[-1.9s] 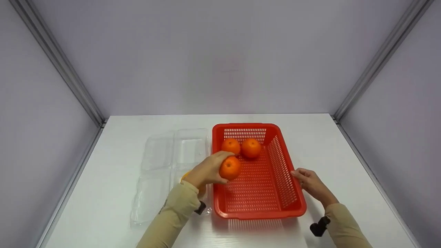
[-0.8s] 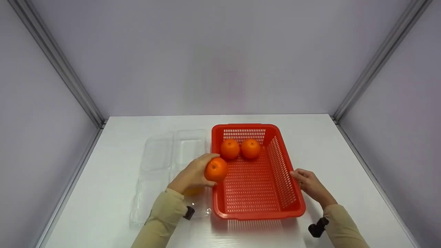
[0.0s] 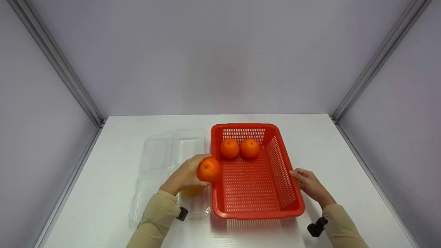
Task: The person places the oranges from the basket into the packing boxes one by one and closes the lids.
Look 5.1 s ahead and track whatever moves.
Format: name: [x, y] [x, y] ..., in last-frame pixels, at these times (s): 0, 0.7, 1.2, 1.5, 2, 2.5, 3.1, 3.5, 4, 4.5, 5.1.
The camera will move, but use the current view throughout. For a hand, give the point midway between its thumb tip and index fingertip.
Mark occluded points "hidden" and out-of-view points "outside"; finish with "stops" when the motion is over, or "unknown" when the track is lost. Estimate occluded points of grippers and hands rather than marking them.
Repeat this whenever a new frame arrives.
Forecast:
orange: [209, 170] [203, 172] [202, 174] [201, 176] [200, 179] [198, 183] [197, 185] [197, 187] [197, 191] [195, 194] [192, 197]
left hand: [212, 168] [206, 169] [205, 172] [204, 174] [203, 177] [201, 181] [201, 184] [201, 185] [201, 190] [198, 193] [195, 196]

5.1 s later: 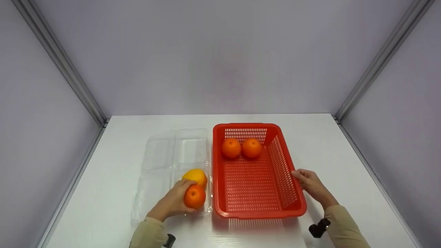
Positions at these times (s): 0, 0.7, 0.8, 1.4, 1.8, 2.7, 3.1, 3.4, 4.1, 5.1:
orange: [194, 196] [189, 197] [188, 197] [182, 198] [181, 198] [176, 198] [171, 198] [170, 199] [169, 199] [162, 202]
clear plastic clamshell box: [172, 194] [172, 194] [172, 194] [172, 194] [172, 194] [160, 192] [155, 193] [148, 195] stops
left hand: [197, 195] [193, 196] [192, 196] [185, 197] [184, 197] [180, 197] [175, 197] [174, 196] [171, 189] [160, 184]

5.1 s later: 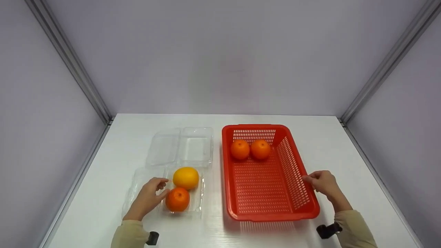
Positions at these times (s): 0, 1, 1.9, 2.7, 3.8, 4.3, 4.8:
left hand: [171, 185] [150, 190] [141, 190] [128, 192] [125, 196] stops
right hand: [304, 178] [306, 177] [283, 174] [251, 179] [224, 182] [212, 184] [201, 187]

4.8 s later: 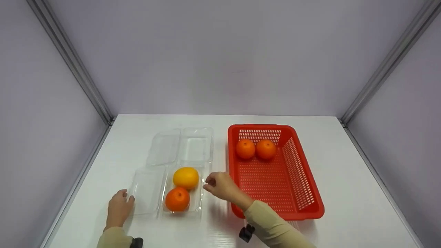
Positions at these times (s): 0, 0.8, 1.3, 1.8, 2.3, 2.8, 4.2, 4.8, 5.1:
clear plastic clamshell box: [165, 192] [165, 191] [164, 190] [164, 189] [164, 187] [164, 186] [169, 185] [173, 185] [175, 185]
left hand: [131, 192] [129, 189] [126, 187] [124, 183] [124, 179] [125, 177] [136, 171] [142, 171] [148, 171]

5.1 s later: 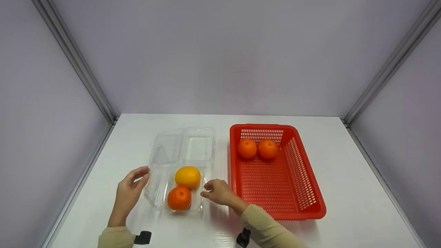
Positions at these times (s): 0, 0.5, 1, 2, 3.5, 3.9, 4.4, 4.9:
clear plastic clamshell box: [176, 184] [180, 184] [183, 185] [185, 186] stops
left hand: [150, 170] [160, 170] [170, 170] [168, 175] [168, 181] stops
right hand: [203, 190] [203, 190] [203, 190] [203, 191] [208, 182] [204, 188] [203, 201] [204, 203]

